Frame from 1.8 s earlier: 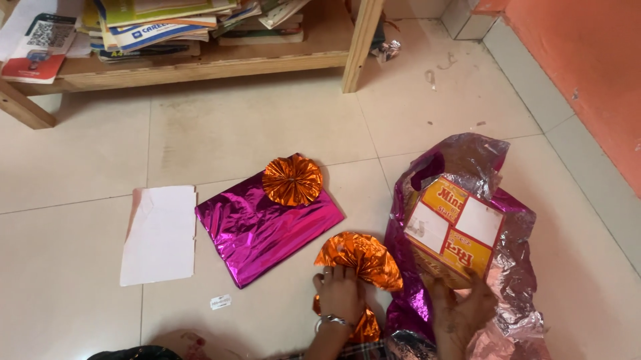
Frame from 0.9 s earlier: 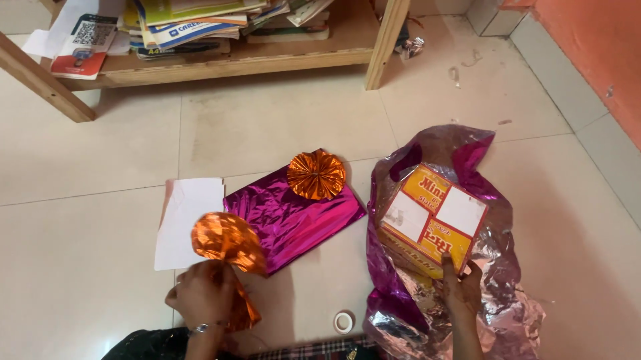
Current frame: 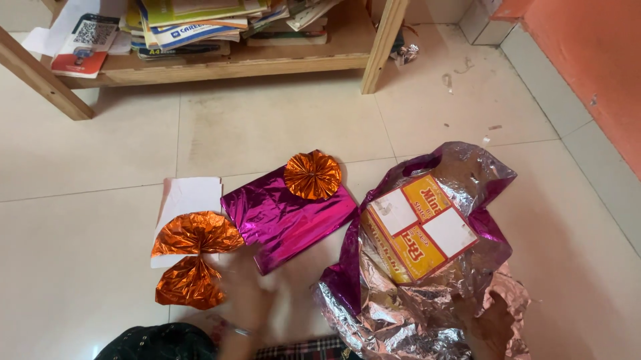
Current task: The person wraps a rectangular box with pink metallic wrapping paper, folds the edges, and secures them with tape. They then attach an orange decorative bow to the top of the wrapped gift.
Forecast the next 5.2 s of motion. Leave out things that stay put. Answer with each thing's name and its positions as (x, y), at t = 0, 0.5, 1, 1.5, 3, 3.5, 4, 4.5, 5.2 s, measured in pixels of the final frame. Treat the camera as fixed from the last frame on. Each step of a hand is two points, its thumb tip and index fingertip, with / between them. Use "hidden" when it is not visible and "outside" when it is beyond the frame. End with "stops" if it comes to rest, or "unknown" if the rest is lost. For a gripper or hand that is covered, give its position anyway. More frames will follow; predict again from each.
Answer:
yellow and white box: (419, 229) (421, 231) (410, 248) (401, 261) (436, 267) (435, 267) (414, 271) (395, 264) (424, 266)
pink metallic wrapping paper: (421, 255) (413, 253) (397, 252) (390, 260) (420, 265) (412, 263) (382, 265) (401, 263) (407, 247)
left hand: (286, 273)/(258, 243) (323, 261)/(317, 247) (329, 287)/(304, 261) (295, 279)/(271, 250) (414, 291)/(419, 267) (385, 286)/(376, 257) (384, 299)/(366, 260) (282, 265)/(287, 242) (326, 312)/(337, 282)
right hand: (455, 298)/(490, 298) (450, 306)/(480, 289) (415, 303)/(438, 294) (388, 304)/(402, 291) (462, 273)/(467, 262) (421, 281)/(440, 283) (446, 265)/(473, 253) (503, 270)/(518, 263) (389, 307)/(416, 250)

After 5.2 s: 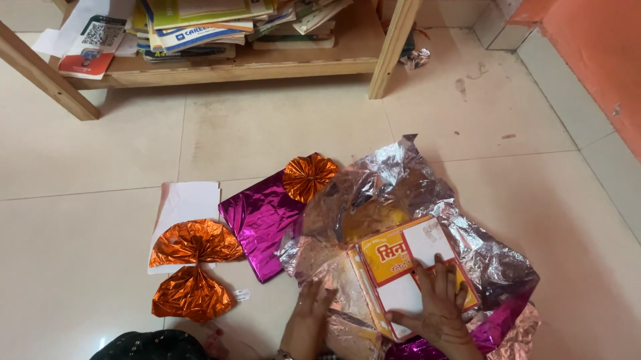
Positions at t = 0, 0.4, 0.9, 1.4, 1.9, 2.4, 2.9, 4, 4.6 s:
yellow and white box: (414, 277) (413, 280) (394, 269) stops
pink metallic wrapping paper: (406, 255) (412, 258) (420, 262) (401, 259) (398, 262) (391, 263) (388, 261) (377, 265) (380, 269)
left hand: (323, 320)/(334, 290) (304, 299)/(305, 274) (339, 305)/(337, 301) (326, 326)/(333, 288) (331, 351)/(335, 330) (300, 278)/(302, 284) (311, 287)/(296, 268) (343, 267)/(331, 248) (363, 290)/(366, 274)
right hand: (386, 316)/(415, 258) (430, 318)/(450, 273) (512, 302)/(555, 304) (499, 320)/(494, 315) (520, 321)/(518, 312) (519, 313)/(520, 303) (433, 296)/(441, 291) (420, 287)/(424, 284) (416, 279)/(419, 276)

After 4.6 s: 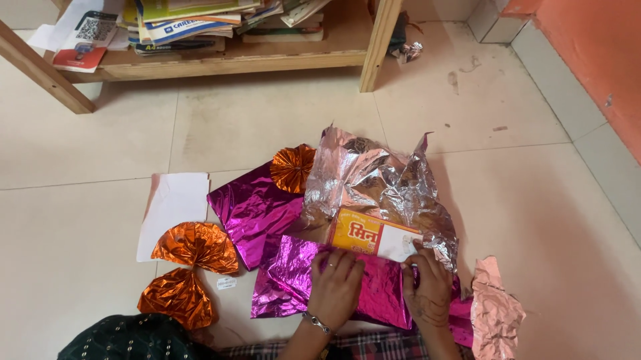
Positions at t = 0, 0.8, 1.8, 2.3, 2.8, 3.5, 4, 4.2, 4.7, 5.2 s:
pink metallic wrapping paper: (371, 255) (368, 254) (374, 254) (376, 251) (374, 251) (374, 252) (377, 248) (377, 243) (371, 231) (358, 245)
left hand: (353, 275)/(356, 259) (363, 282)/(354, 261) (368, 282)/(360, 261) (368, 282)/(361, 262) (367, 283)/(360, 263) (366, 283)/(359, 263) (368, 294)/(362, 273) (365, 283)/(358, 271) (362, 278)/(357, 268) (370, 278)/(360, 256)
right hand: (406, 265)/(410, 262) (444, 230)/(465, 219) (438, 261)/(442, 248) (383, 256)/(390, 246) (382, 253)/(396, 245) (380, 253)/(397, 240) (417, 174)/(415, 166) (401, 171)/(406, 153) (396, 157)/(402, 148) (402, 262)/(399, 256)

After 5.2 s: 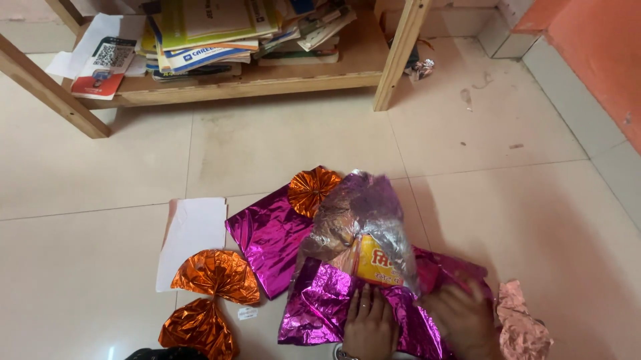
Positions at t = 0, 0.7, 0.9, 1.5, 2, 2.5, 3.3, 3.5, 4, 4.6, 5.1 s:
pink metallic wrapping paper: (381, 285) (388, 305) (392, 303) (381, 303) (381, 303) (381, 306) (380, 303) (381, 304) (382, 305) (394, 301) (394, 301)
left hand: (394, 319)/(383, 295) (384, 269)/(407, 247) (359, 262)/(364, 259) (396, 354)/(396, 324) (392, 345)/(389, 326) (390, 347)/(385, 327) (393, 352)/(388, 323) (393, 353)/(388, 325) (392, 350)/(388, 324) (398, 338)/(398, 313) (393, 358)/(384, 319)
right hand: (427, 305)/(425, 299) (408, 324)/(414, 311) (409, 322)/(415, 313) (411, 326)/(415, 311) (453, 294)/(452, 288) (477, 273)/(477, 265) (452, 275)/(455, 270) (464, 265)/(470, 262) (459, 296)/(458, 276) outside/(415, 322) outside/(416, 318)

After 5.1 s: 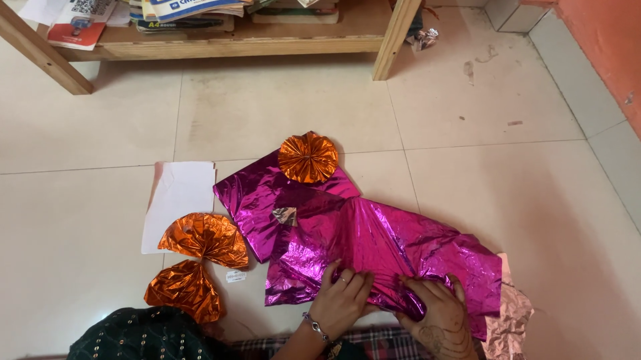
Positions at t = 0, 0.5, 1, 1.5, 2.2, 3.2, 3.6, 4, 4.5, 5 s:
pink metallic wrapping paper: (381, 258) (380, 256) (380, 255) (386, 254) (382, 252) (387, 248) (388, 247) stops
left hand: (377, 311)/(371, 275) (365, 293)/(368, 276) (394, 326)/(390, 298) (399, 330)/(390, 283) (399, 325)/(387, 281) (413, 312)/(393, 255) (401, 308)/(395, 256) (397, 307)/(392, 250) (402, 310)/(395, 251) (391, 299)/(409, 262)
right hand: (398, 315)/(401, 274) (397, 313)/(404, 277) (416, 285)/(417, 275) (419, 281)/(422, 270) (440, 270)/(446, 262) (411, 292)/(411, 276) (401, 300)/(407, 266) (401, 309)/(415, 248) (396, 306)/(404, 260) (397, 307)/(398, 267)

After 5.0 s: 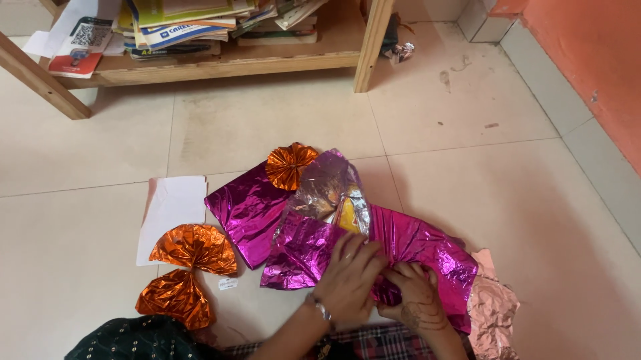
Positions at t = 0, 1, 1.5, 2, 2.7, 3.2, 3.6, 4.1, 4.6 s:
left hand: (370, 299)/(384, 261) (325, 272)/(329, 264) (350, 311)/(354, 257) (342, 291)/(347, 265) (344, 295)/(347, 280) (338, 294)/(345, 280) (339, 295)/(346, 280) (341, 297)/(349, 273) (341, 293)/(347, 280)
right hand: (379, 309)/(379, 270) (379, 313)/(377, 269) (380, 314)/(378, 271) (388, 315)/(393, 260) (389, 316)/(389, 284) (388, 311)/(385, 287) stops

